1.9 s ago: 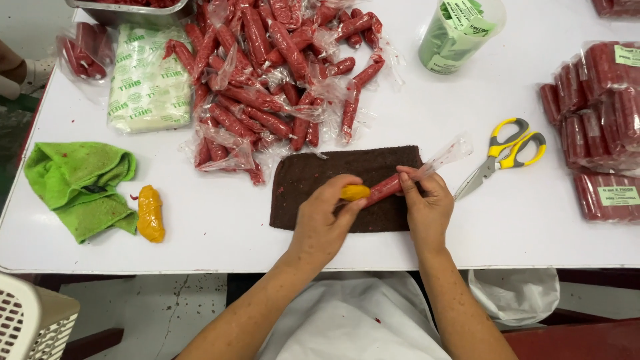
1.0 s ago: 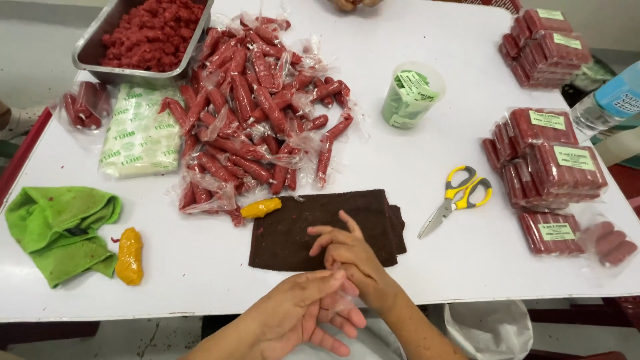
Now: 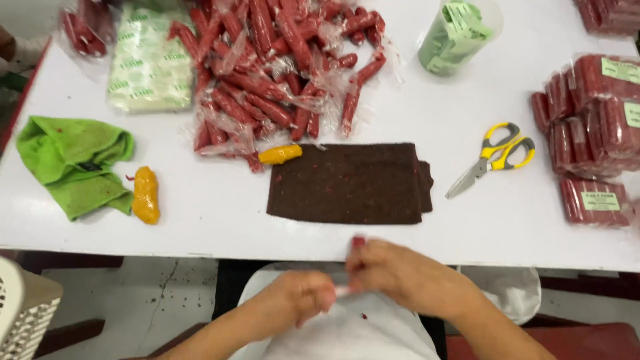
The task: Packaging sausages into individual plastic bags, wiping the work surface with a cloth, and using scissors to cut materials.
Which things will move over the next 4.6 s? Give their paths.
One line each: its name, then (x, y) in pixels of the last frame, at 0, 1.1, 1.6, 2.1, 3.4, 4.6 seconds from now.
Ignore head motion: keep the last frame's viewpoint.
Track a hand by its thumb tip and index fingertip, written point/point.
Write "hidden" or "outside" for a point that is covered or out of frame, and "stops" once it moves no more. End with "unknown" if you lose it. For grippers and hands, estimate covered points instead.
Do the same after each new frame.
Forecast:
red sausage in plastic casing: (357, 248) (369, 216) (381, 215) (395, 213) (386, 215) (385, 214)
left hand: (332, 293)/(327, 305) (378, 185)/(365, 202) (423, 164)/(396, 172) (377, 185)/(353, 210) (402, 253)/(401, 268) (397, 198)/(405, 188)
right hand: (358, 285)/(349, 289) (387, 213)/(383, 208) (443, 189)/(443, 162) (408, 213)/(405, 225) (405, 221)/(401, 221) (405, 217)/(396, 213)

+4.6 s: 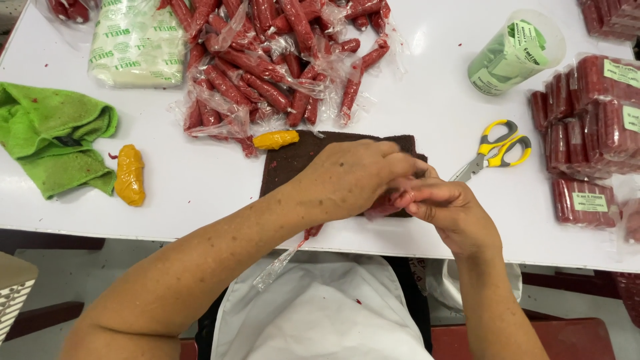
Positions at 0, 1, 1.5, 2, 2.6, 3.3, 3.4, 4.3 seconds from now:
red sausage in plastic casing: (385, 205) hidden hidden (400, 192) (360, 153) stops
red sausage in plastic casing: (313, 230) hidden hidden (331, 195) (390, 203) (396, 206) stops
red sausage in plastic casing: hidden hidden hidden hidden hidden (371, 195) (383, 188) (371, 219)
left hand: (401, 189)/(409, 179) (380, 198)/(378, 197) (393, 200)/(406, 209) (345, 203)/(340, 150) (316, 71)/(330, 41) (415, 125)/(439, 122) (425, 130)/(441, 141) (421, 175)/(416, 193)
right hand: (404, 209)/(396, 205) (367, 188)/(373, 178) (373, 197)/(363, 198) (421, 155)/(408, 156) (407, 167)/(418, 142) (406, 162)/(391, 157) (410, 174)/(397, 172) (384, 208)/(372, 219)

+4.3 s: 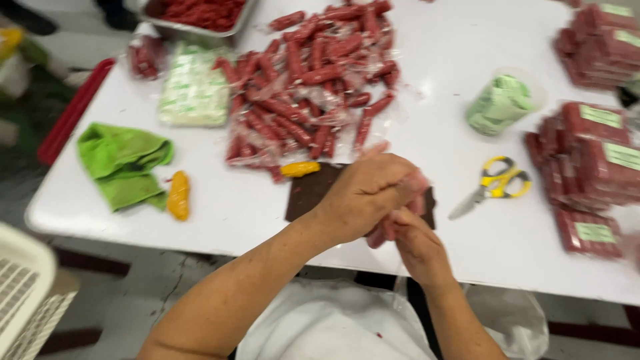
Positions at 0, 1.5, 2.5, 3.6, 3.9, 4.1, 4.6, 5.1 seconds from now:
small yellow wrapped tool: (299, 169) (372, 210) (365, 201) (444, 53) stops
red sausage in plastic casing: (382, 230) (396, 214) (405, 218) (359, 255) (345, 292) (346, 242) (363, 220) (344, 231)
left hand: (419, 184)/(417, 202) (378, 222)/(376, 199) (367, 208)/(374, 186) (343, 284)/(331, 282) (366, 262)/(368, 272) (372, 247)/(374, 266) (367, 211)/(354, 231) (351, 261)/(344, 227)
right hand: (394, 226)/(384, 236) (425, 209)/(426, 208) (437, 208)/(434, 211) (364, 286)/(362, 290) (388, 275)/(381, 280) (378, 233)/(376, 228) (371, 232)/(364, 229) (349, 238)/(340, 237)

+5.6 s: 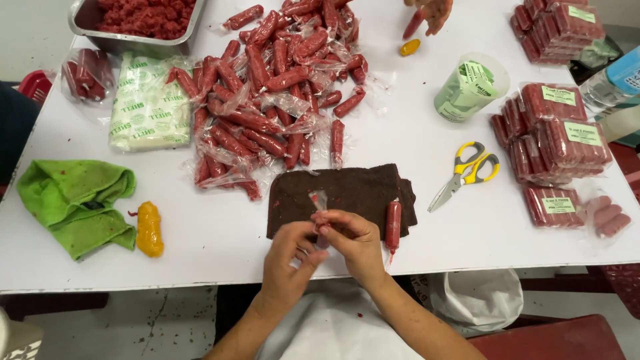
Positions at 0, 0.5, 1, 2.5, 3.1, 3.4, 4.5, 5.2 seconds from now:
red sausage in plastic casing: (393, 224) (393, 224) (393, 224) (396, 222) (393, 200) (368, 200) hidden hidden
red sausage in plastic casing: (321, 230) (327, 252) (334, 276) (435, 210) (435, 210) (435, 209) hidden hidden
left hand: (328, 251)/(315, 224) (329, 232)/(335, 241) (309, 170)/(309, 183) (322, 206)/(328, 202) (326, 209)/(330, 203) (325, 210)/(331, 205) (320, 207)/(325, 201) (322, 211)/(328, 206)
right hand: (317, 232)/(323, 214) (319, 237)/(313, 233) (324, 242)/(321, 259) (397, 246)/(384, 247) (424, 185)/(429, 167) (438, 202)/(448, 187) (442, 54)/(434, 67) (372, 209)/(367, 199)

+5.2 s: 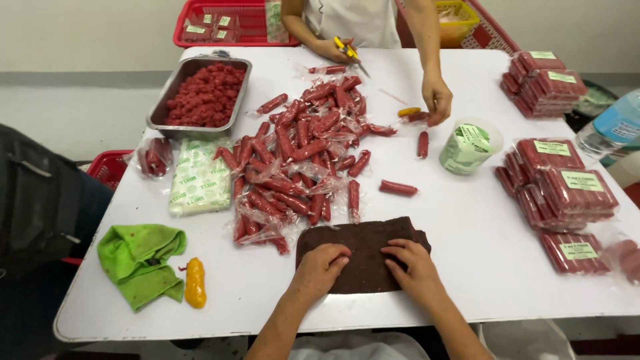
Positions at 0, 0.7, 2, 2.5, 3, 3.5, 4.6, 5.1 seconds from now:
red sausage in plastic casing: (354, 200) (354, 200) (360, 225) (372, 242) (370, 254) (367, 268) (366, 273) (378, 280)
left hand: (342, 261)/(348, 256) (343, 258)/(345, 251) (365, 215)/(361, 219) (345, 205)/(341, 182) (383, 246)/(384, 235) (374, 221)/(384, 232) (381, 236)/(389, 261) (376, 236)/(389, 261)
right hand: (388, 258)/(383, 249) (379, 212)/(383, 191) (370, 239)/(383, 204) (382, 257)/(372, 236) (366, 256)/(354, 250) (366, 266)/(359, 274) (356, 282)/(356, 284) (380, 284)/(380, 289)

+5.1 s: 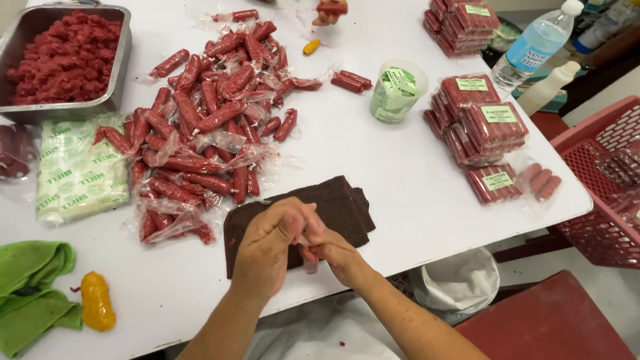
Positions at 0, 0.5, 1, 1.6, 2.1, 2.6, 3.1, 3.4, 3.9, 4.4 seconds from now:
red sausage in plastic casing: (309, 256) (301, 253) (274, 253) hidden hidden hidden hidden hidden hidden hidden
clear bag with three sausages: (539, 181) (539, 181) (539, 181) (539, 181) (544, 192) (470, 166) (301, 223) (301, 230) stops
pair of red sausages: hidden hidden hidden hidden hidden (333, 120) (333, 120) (339, 118) (342, 126) (326, 214)
left hand: (294, 211)/(316, 235) (265, 273)/(288, 277) (277, 241)/(277, 248) (271, 221)/(259, 194) (259, 254)/(258, 237) (265, 246)/(263, 236) (265, 251)/(264, 241) (261, 248)/(262, 236) (260, 245)/(259, 235) (287, 207)/(295, 191)
right hand: (318, 255)/(318, 261) (301, 254)/(293, 259) (347, 254)/(333, 242) (495, 197)/(526, 183) (567, 202)/(560, 193) (517, 151)/(515, 130) (339, 220)/(330, 181) (349, 121)/(349, 99) (341, 119)/(339, 120) (349, 180)/(313, 198)

